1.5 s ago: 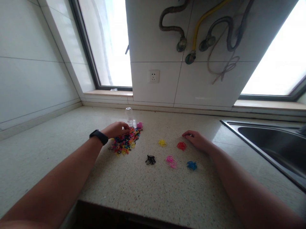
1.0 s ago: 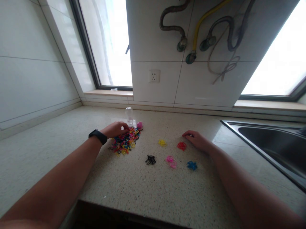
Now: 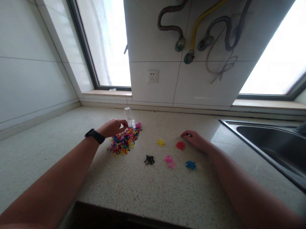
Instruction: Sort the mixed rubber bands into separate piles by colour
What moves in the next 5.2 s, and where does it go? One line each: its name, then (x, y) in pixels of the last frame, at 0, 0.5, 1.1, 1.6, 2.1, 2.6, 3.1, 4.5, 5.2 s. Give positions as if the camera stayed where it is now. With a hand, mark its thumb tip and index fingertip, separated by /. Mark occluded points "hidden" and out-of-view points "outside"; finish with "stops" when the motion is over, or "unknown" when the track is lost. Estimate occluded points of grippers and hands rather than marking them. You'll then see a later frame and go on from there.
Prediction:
blue rubber band: hidden hidden hidden hidden hidden (156, 137) (173, 139) hidden hidden
left hand: (126, 128)/(127, 128) (134, 126)/(135, 126) (128, 131)/(126, 130) (127, 132)/(127, 130) (131, 131)/(125, 132) (158, 140)/(161, 136) (172, 142)/(177, 137) (205, 216)/(212, 207) outside

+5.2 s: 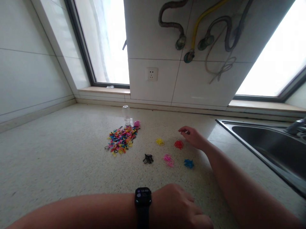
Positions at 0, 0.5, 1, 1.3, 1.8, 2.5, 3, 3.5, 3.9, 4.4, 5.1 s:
red rubber band: hidden hidden hidden (129, 150) (151, 137) (172, 142) (175, 144) (172, 146) (171, 147) (171, 148) (179, 141)
right hand: (182, 132)/(179, 131) (139, 142)/(138, 142) (125, 153)/(128, 152) (130, 152)/(132, 152) (154, 141)/(155, 142) (172, 145)/(175, 147) (173, 146)/(175, 145) (174, 148)/(178, 146) (174, 151)/(178, 149) (174, 149)/(177, 148) (180, 139)/(180, 140)

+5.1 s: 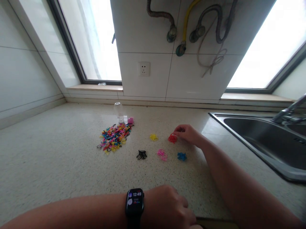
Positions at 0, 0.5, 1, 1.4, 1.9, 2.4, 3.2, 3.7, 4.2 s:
black rubber band: hidden hidden hidden hidden hidden hidden (148, 119) (160, 125) (160, 130)
left hand: outside/(191, 228) outside (185, 199)/(190, 198) (135, 122)/(133, 122) (133, 126)/(132, 121) (133, 125)/(131, 121) (148, 118)/(147, 121) (159, 124)/(157, 127) (156, 127)/(154, 127)

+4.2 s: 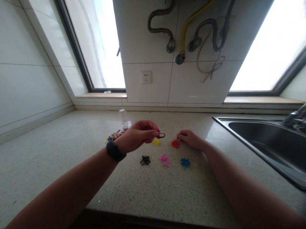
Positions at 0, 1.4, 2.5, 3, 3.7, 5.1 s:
left hand: (158, 133)/(156, 133) (165, 157)/(158, 158) (192, 228)/(174, 213) outside/(175, 213) outside/(180, 217) outside/(184, 219)
right hand: (177, 136)/(178, 140) (177, 136)/(178, 140) (177, 136)/(178, 140) (166, 137)/(167, 138) (129, 147)/(131, 146) (128, 141)/(130, 141)

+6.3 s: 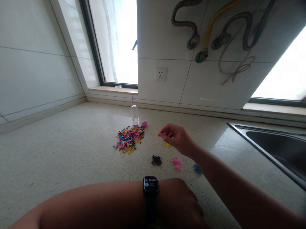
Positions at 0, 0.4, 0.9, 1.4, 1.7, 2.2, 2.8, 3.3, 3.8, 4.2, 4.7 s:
yellow rubber band: (159, 134) (182, 136) (188, 138) (176, 139) (169, 143) hidden hidden hidden hidden hidden hidden
left hand: outside outside/(190, 224) outside/(190, 223) outside/(188, 222) outside/(188, 223) outside/(188, 222) (203, 223)/(185, 210) (154, 129)/(147, 132) (138, 133)/(138, 132) (136, 133)/(136, 133) (136, 130)/(135, 130)
right hand: (159, 135)/(160, 135) (184, 139)/(184, 138) (189, 142)/(190, 141) (178, 140)/(176, 139) (178, 148)/(169, 143) (177, 149)/(169, 145) (191, 137)/(186, 136) (190, 136)/(185, 135) stops

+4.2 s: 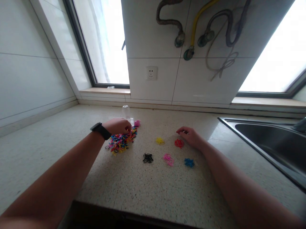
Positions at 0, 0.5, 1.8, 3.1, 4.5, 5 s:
left hand: (129, 133)/(129, 133) (128, 130)/(127, 130) (164, 130)/(161, 131) (179, 179)/(176, 178) (190, 221)/(184, 208) (190, 220)/(182, 211)
right hand: (180, 133)/(176, 133) (180, 133)/(176, 134) (178, 134)/(175, 134) (178, 134)/(175, 134) (161, 127)/(159, 127) (138, 136)/(138, 136)

